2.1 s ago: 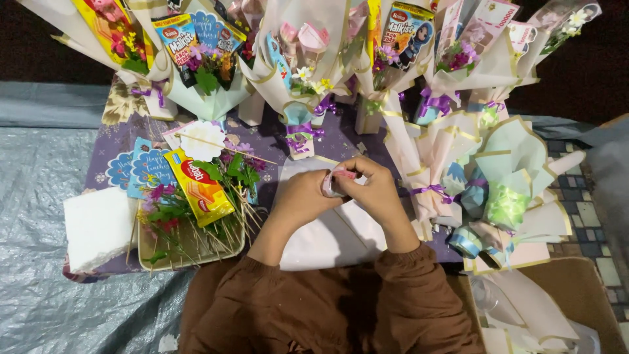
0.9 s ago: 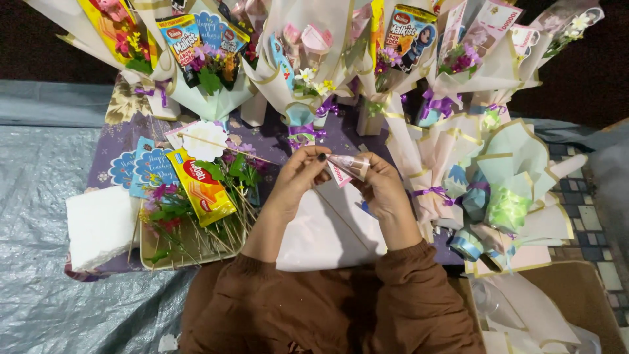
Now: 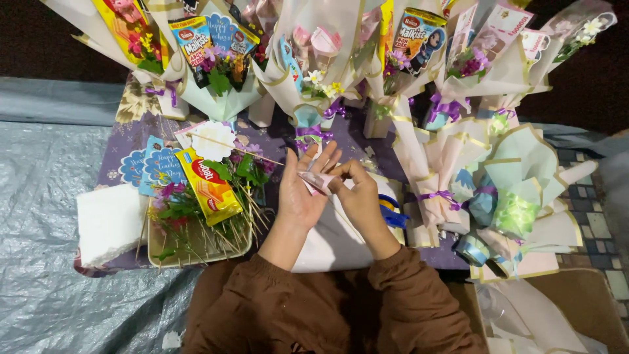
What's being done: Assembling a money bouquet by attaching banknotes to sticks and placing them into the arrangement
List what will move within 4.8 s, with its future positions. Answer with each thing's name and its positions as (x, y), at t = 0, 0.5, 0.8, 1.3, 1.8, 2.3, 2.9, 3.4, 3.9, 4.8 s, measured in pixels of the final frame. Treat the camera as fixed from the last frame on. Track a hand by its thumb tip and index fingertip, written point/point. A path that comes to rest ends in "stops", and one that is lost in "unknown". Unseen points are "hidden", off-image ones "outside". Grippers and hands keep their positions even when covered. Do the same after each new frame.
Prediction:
folded pink banknote: (316, 181) (317, 181) (319, 182) (324, 182) (353, 194) (352, 205) (356, 183) (332, 157) (329, 153) (339, 166)
left hand: (284, 151)/(314, 147) (304, 156)/(312, 153) (289, 155)/(307, 164) (291, 154)/(311, 166) (343, 195)/(341, 190) (357, 226)/(348, 213) (361, 208)/(358, 197) (344, 167)/(342, 179) (332, 162)/(344, 173) (353, 183)/(344, 173)
right hand: (328, 181)/(330, 175) (334, 173)/(327, 179) (327, 180)/(325, 176) (330, 185)/(330, 174) (363, 195)/(355, 182) (361, 206)/(352, 199) (374, 171)/(369, 153) (360, 176)/(357, 162) (349, 179)/(348, 169) (337, 185)/(345, 170)

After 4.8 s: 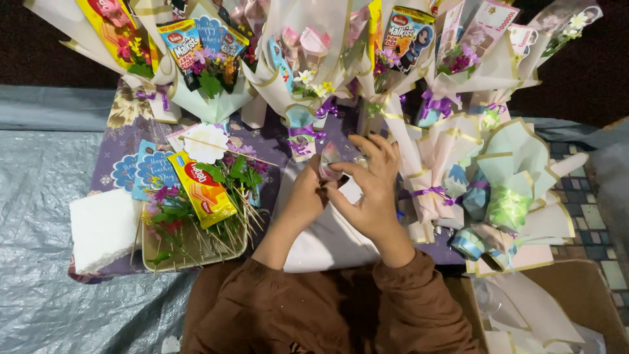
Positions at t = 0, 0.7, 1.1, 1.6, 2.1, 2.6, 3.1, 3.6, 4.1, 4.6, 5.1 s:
folded pink banknote: (329, 163) (331, 165) (329, 175) (331, 181) (331, 181) (325, 175) (323, 175) (321, 184) (324, 182) (326, 182) (325, 172)
left hand: (343, 180)/(335, 170) (342, 179)/(332, 171) (339, 186)/(332, 174) (332, 190)/(329, 185) (328, 195)/(329, 186) (332, 184)/(326, 184) (331, 188)/(324, 179) (334, 190)/(324, 185) (333, 188)/(323, 186) (337, 192)/(324, 189) (341, 193)/(337, 186)
right hand: (325, 182)/(332, 167) (323, 180)/(330, 177) (325, 189)/(332, 190) (327, 192)/(337, 198) (324, 199)/(336, 201) (318, 189)/(327, 190) (326, 188)/(328, 171) (319, 198)/(321, 185) (314, 200)/(324, 195) (316, 200)/(326, 198) (337, 183)/(338, 169)

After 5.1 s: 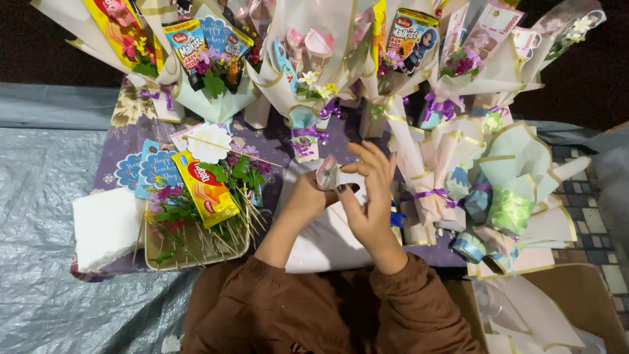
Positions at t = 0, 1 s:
folded pink banknote: (327, 174) (336, 199)
left hand: (343, 195)/(339, 188) (351, 219)/(340, 213)
right hand: (340, 185)/(341, 171) (342, 194)/(339, 189)

